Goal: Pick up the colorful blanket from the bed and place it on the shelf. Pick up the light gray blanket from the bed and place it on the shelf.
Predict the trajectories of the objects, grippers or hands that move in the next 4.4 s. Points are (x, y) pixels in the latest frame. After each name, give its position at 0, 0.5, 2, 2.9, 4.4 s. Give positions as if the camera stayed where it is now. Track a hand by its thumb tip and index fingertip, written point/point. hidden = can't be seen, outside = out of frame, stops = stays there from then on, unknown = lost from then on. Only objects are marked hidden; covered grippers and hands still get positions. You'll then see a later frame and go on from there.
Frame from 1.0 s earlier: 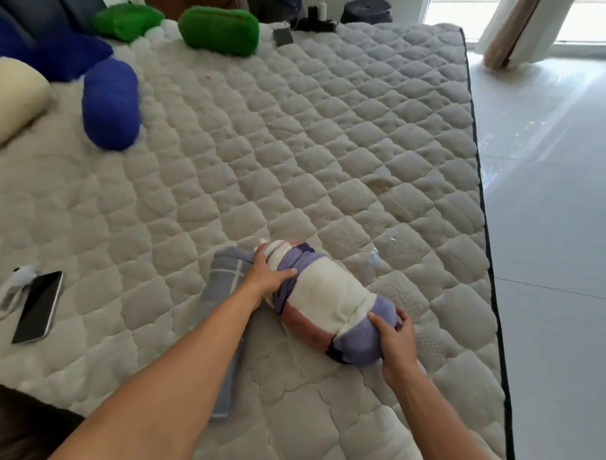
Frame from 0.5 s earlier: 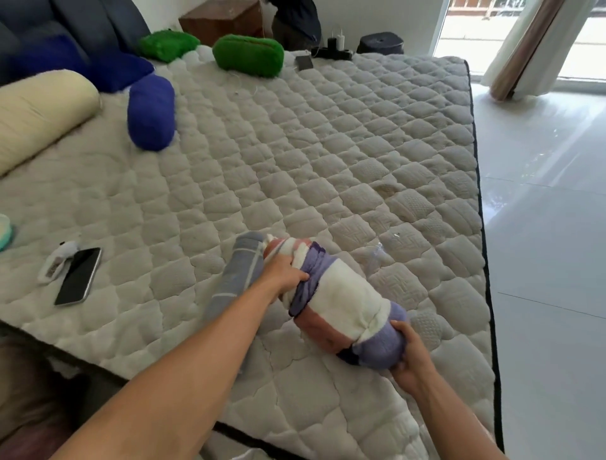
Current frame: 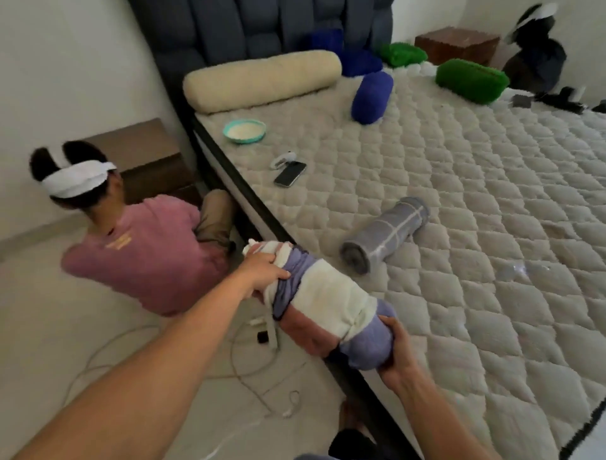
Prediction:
rolled purple, cream and coral blanket: (322, 302) outside outside outside outside
left hand: (289, 271)/(278, 262) outside outside outside (362, 235)/(356, 248)
right hand: (382, 323)/(372, 332) (112, 409)/(118, 416) outside outside (416, 212)/(425, 213)

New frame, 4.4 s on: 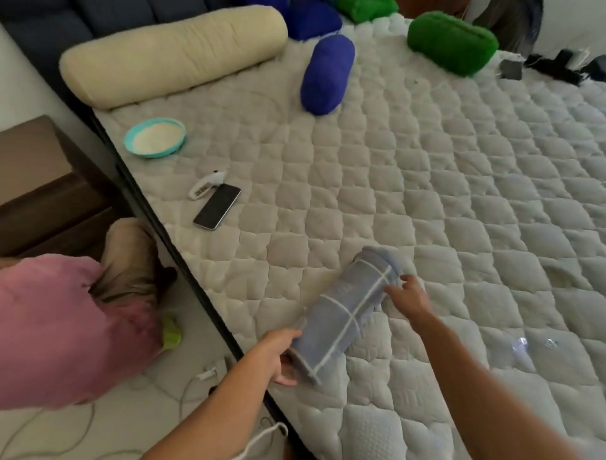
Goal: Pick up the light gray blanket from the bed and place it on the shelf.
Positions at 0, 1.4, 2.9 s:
rolled light gray blanket with white lines: (345, 312) outside hidden
right hand: (383, 287)/(396, 279) outside unknown

